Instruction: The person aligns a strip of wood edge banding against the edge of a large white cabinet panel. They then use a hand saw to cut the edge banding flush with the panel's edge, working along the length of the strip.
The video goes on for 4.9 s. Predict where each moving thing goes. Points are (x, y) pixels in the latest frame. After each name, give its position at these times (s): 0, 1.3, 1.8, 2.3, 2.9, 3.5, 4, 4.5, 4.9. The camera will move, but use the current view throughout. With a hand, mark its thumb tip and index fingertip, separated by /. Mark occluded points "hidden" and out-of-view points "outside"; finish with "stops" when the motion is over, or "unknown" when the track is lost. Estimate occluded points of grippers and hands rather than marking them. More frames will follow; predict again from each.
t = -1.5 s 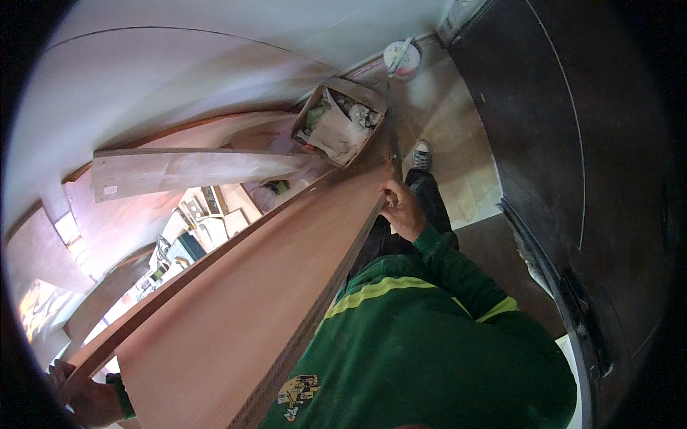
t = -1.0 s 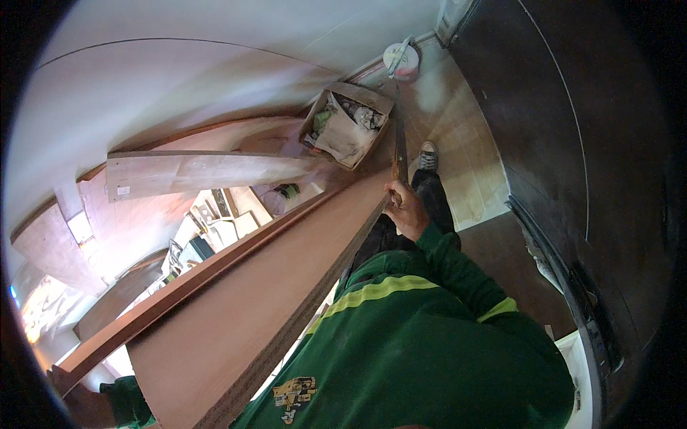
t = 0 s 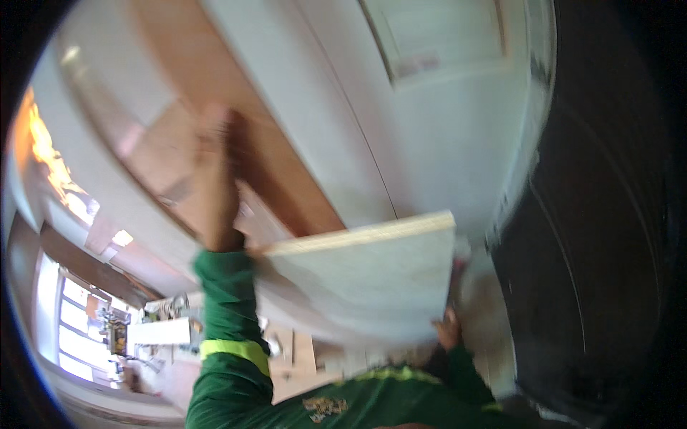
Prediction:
hand saw with wooden handle: hidden outside (281, 404) (274, 416) (273, 422) (221, 345) (268, 369) (280, 381) (235, 315)
long narrow brown wood strip: (242, 118) (307, 219) (307, 219) hidden hidden hidden hidden hidden hidden
large pale plywood panel: (365, 284) (300, 341) (258, 336) stops
left hand: (207, 125)/(215, 115) (200, 229)/(200, 216) (201, 225)/(204, 214) (237, 250)/(226, 220) (209, 164)/(186, 162) (203, 165)/(189, 168) stops
right hand: (432, 321)/(441, 308) outside outside outside outside (235, 381)/(255, 360) (277, 415)/(294, 402) (282, 427)/(299, 416) (255, 359)/(268, 340)

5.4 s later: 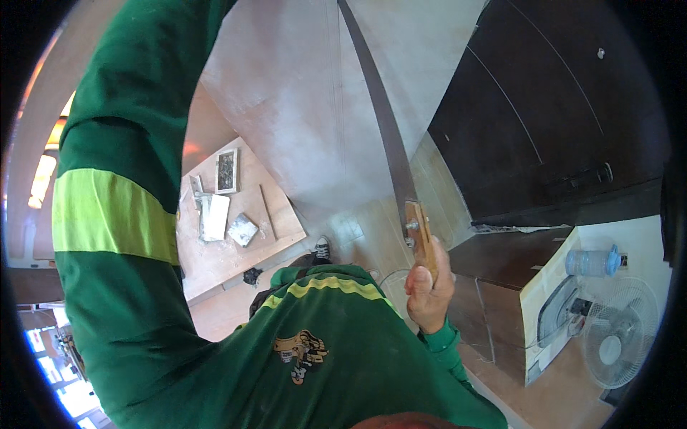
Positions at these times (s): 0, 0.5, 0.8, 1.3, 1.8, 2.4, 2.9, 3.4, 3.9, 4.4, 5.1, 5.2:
hand saw with wooden handle: (397, 161) (361, 47) (396, 151) (368, 80) (350, 19) (371, 88) (389, 152) (358, 50) (366, 77) (383, 129) (384, 130) (394, 163)
right hand: (417, 252)/(428, 219) (380, 109)/(387, 88) (418, 242)/(427, 210) (389, 153)/(397, 125) (366, 56)/(367, 42) (390, 150)/(395, 124) (409, 241)/(420, 209) (372, 107)/(380, 87) (386, 136)/(394, 111) (402, 214)/(411, 185) (406, 214)/(414, 185) (413, 251)/(422, 222)

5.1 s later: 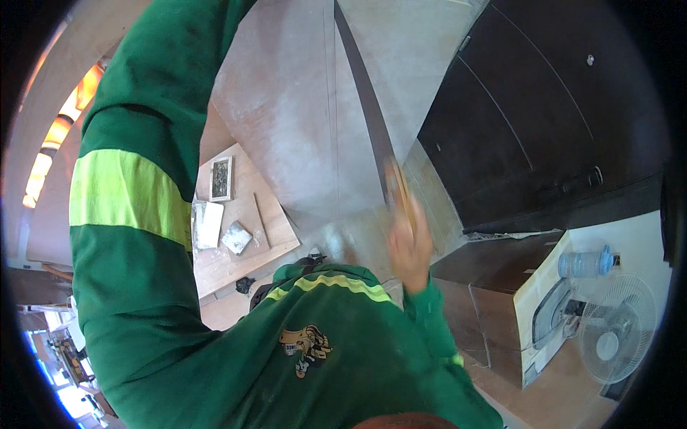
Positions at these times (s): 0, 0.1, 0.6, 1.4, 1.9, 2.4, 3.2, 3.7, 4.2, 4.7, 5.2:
hand saw with wooden handle: (380, 137) (389, 169) (362, 73) (373, 120) (351, 42) (375, 117) (353, 53) (389, 175) (365, 93) (350, 43) (378, 145)
right hand: (401, 218)/(409, 191) (409, 255)/(417, 227) (378, 133)/(385, 112) (394, 190)/(401, 163) (365, 88)/(370, 69) (397, 180)/(403, 153) (367, 105)/(374, 87) (405, 253)/(413, 224) (380, 159)/(388, 135) (364, 80)/(368, 67) (394, 212)/(401, 186)

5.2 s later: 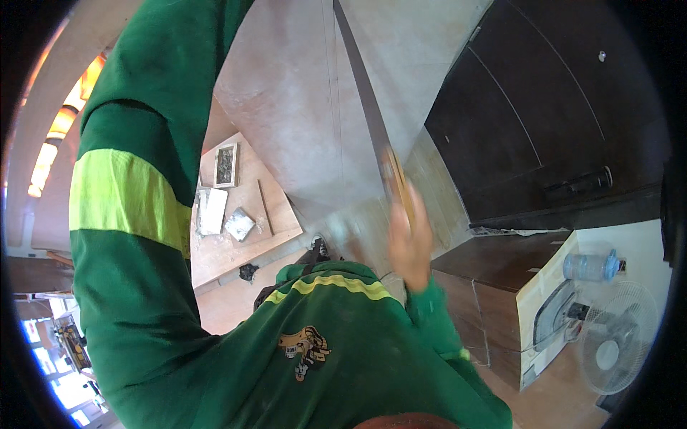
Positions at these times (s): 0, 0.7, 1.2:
right hand: (392, 200)/(402, 174) (397, 199)/(404, 172) (402, 218)/(413, 189)

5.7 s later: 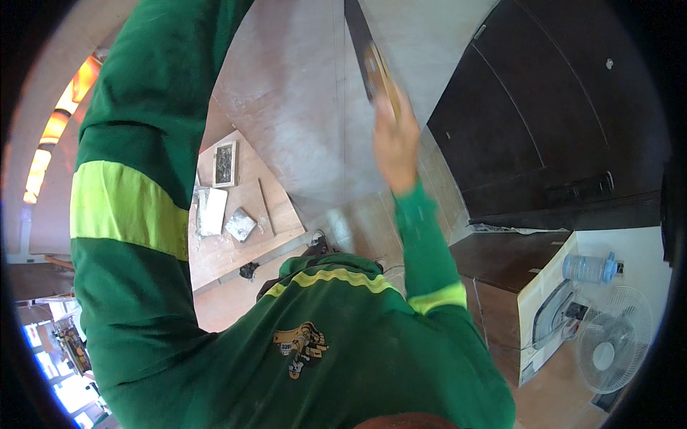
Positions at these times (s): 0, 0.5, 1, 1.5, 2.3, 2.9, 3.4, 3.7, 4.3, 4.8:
hand saw with wooden handle: (366, 59) (371, 26) (406, 156) (390, 123) (403, 165) (396, 137) (367, 45) (407, 166) (400, 151) (368, 67)
right hand: (384, 99)/(387, 81) (398, 34)/(384, 21) (438, 247)/(437, 214) (415, 196)/(417, 173) (431, 254)/(434, 222) (429, 219)/(429, 189) (387, 96)/(383, 79) (435, 258)/(434, 229) (430, 236)/(428, 207) (393, 119)/(390, 101)

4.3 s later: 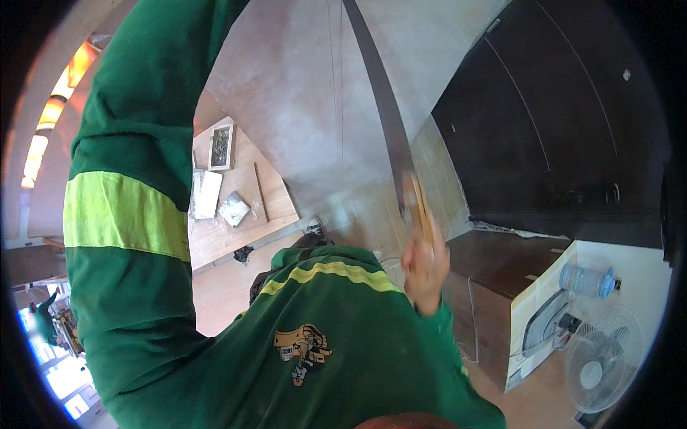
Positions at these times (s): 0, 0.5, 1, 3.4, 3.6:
hand saw with wooden handle: (396, 145) (366, 51) (360, 24) (388, 118) (398, 150)
right hand: (422, 241)/(424, 208) (390, 109)/(390, 90) (381, 74)/(375, 61) (415, 203)/(418, 171) (425, 233)/(425, 200)

